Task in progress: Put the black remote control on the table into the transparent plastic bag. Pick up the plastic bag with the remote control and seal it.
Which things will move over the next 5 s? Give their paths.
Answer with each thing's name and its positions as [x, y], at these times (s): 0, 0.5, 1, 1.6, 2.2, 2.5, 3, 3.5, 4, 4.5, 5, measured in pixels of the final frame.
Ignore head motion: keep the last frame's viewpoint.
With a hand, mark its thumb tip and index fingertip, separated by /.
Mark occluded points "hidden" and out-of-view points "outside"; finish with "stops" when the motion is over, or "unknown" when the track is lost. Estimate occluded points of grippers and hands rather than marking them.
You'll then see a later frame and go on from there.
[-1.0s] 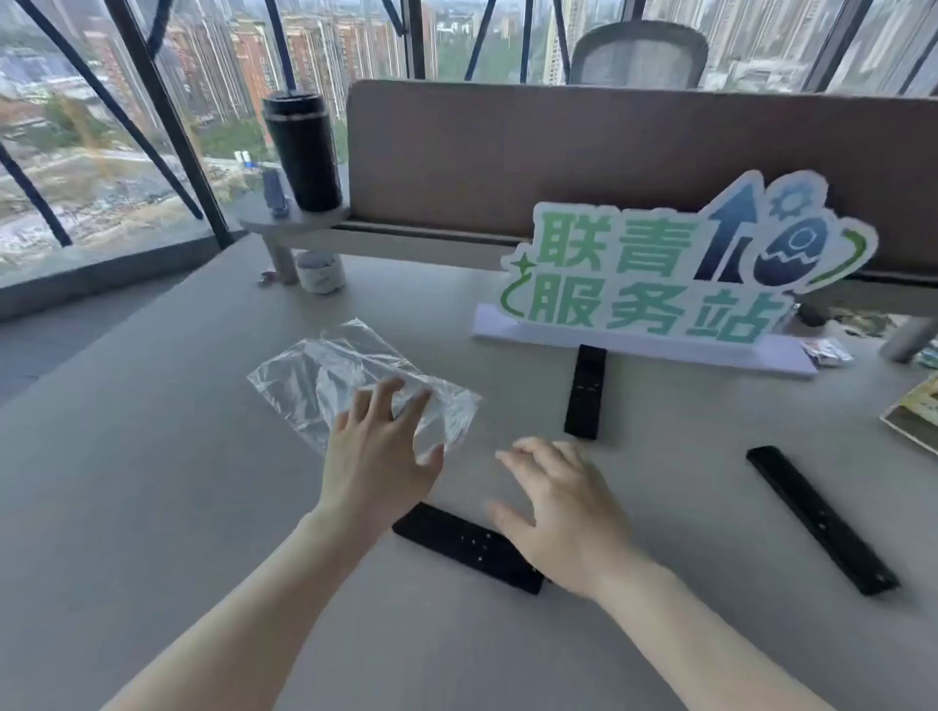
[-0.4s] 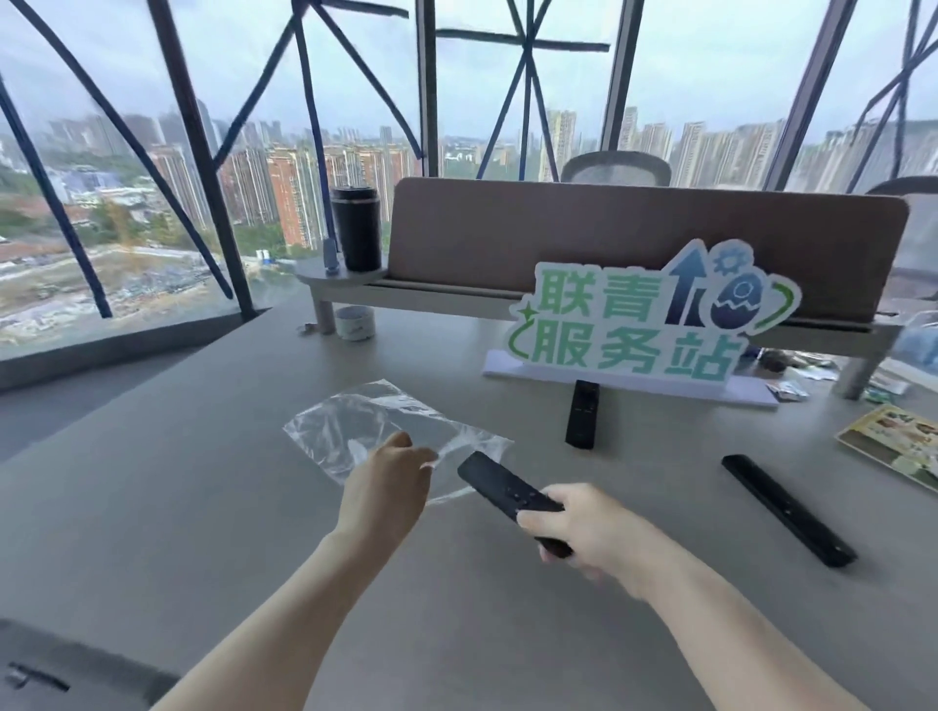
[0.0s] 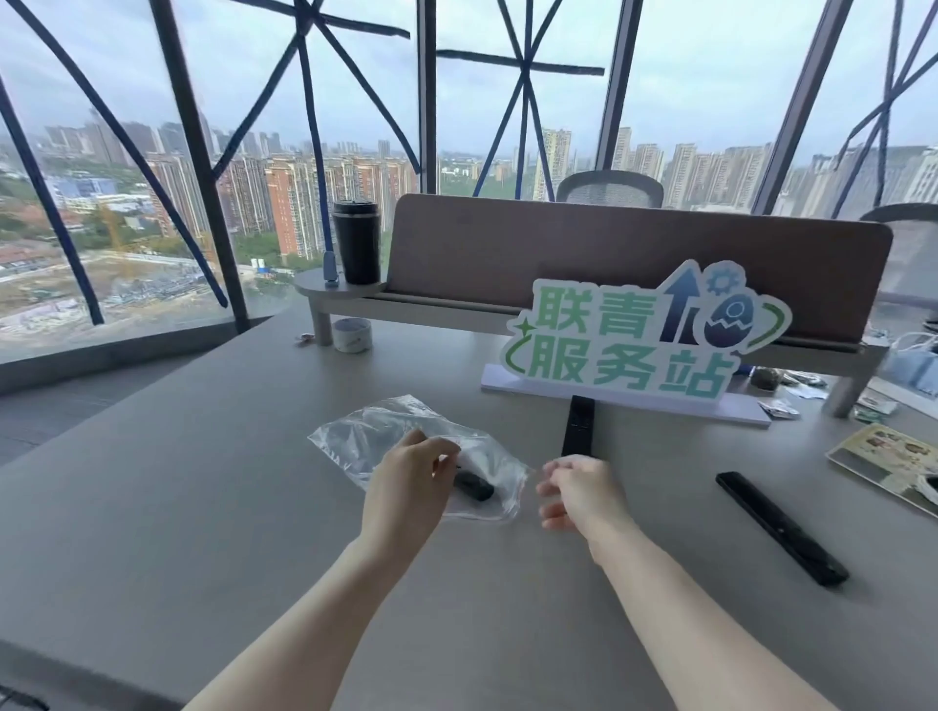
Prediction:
transparent plastic zip bag: [415, 447] [419, 448] [432, 450] [436, 458] [430, 467] [428, 474] [481, 400] [591, 472] [642, 464] [628, 480] [631, 473]
black remote control: [579, 428] [567, 430] [498, 500] hidden hidden hidden hidden hidden hidden hidden hidden
long black remote control: [781, 528] [781, 528] [781, 528] [767, 544] hidden hidden hidden hidden hidden hidden hidden
left hand: [450, 455]/[462, 454] [443, 459]/[457, 460] [485, 452]/[497, 451] [481, 463]/[489, 460] [469, 473]/[478, 466] [445, 528]/[479, 488] [399, 309]/[403, 299] [468, 346]/[475, 353] [590, 317]/[592, 324] [596, 309]/[592, 321] [590, 318]/[593, 324]
right hand: [562, 479]/[543, 477] [570, 443]/[574, 463] [520, 494]/[524, 522] [759, 547]/[780, 553] [547, 501]/[529, 500] [530, 483]/[521, 469] [589, 316]/[569, 299] [693, 321]/[668, 309] [624, 301]/[620, 318] [612, 315]/[615, 333] [603, 317]/[615, 343]

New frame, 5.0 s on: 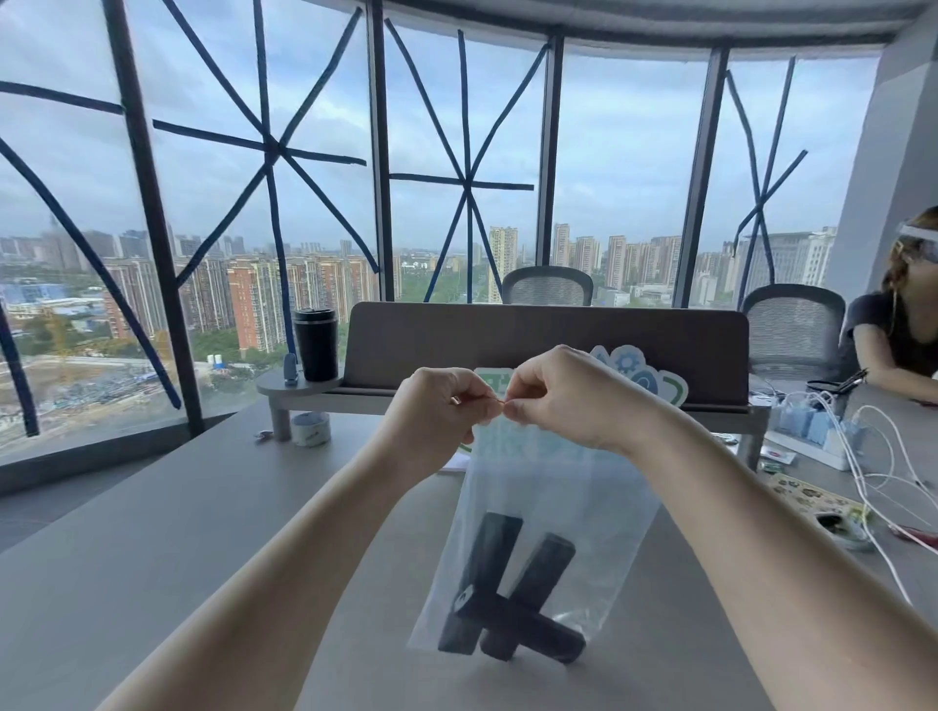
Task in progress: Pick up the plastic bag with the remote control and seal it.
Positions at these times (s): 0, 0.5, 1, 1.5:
transparent plastic zip bag: [533, 528] [506, 523] [421, 504] [362, 476]
left hand: [493, 405]/[496, 410] [445, 386]/[453, 396] [340, 375]/[348, 381] [278, 379]/[292, 379]
right hand: [502, 404]/[512, 423] [534, 405]/[540, 423] [536, 410]/[541, 431] [433, 358]/[432, 374]

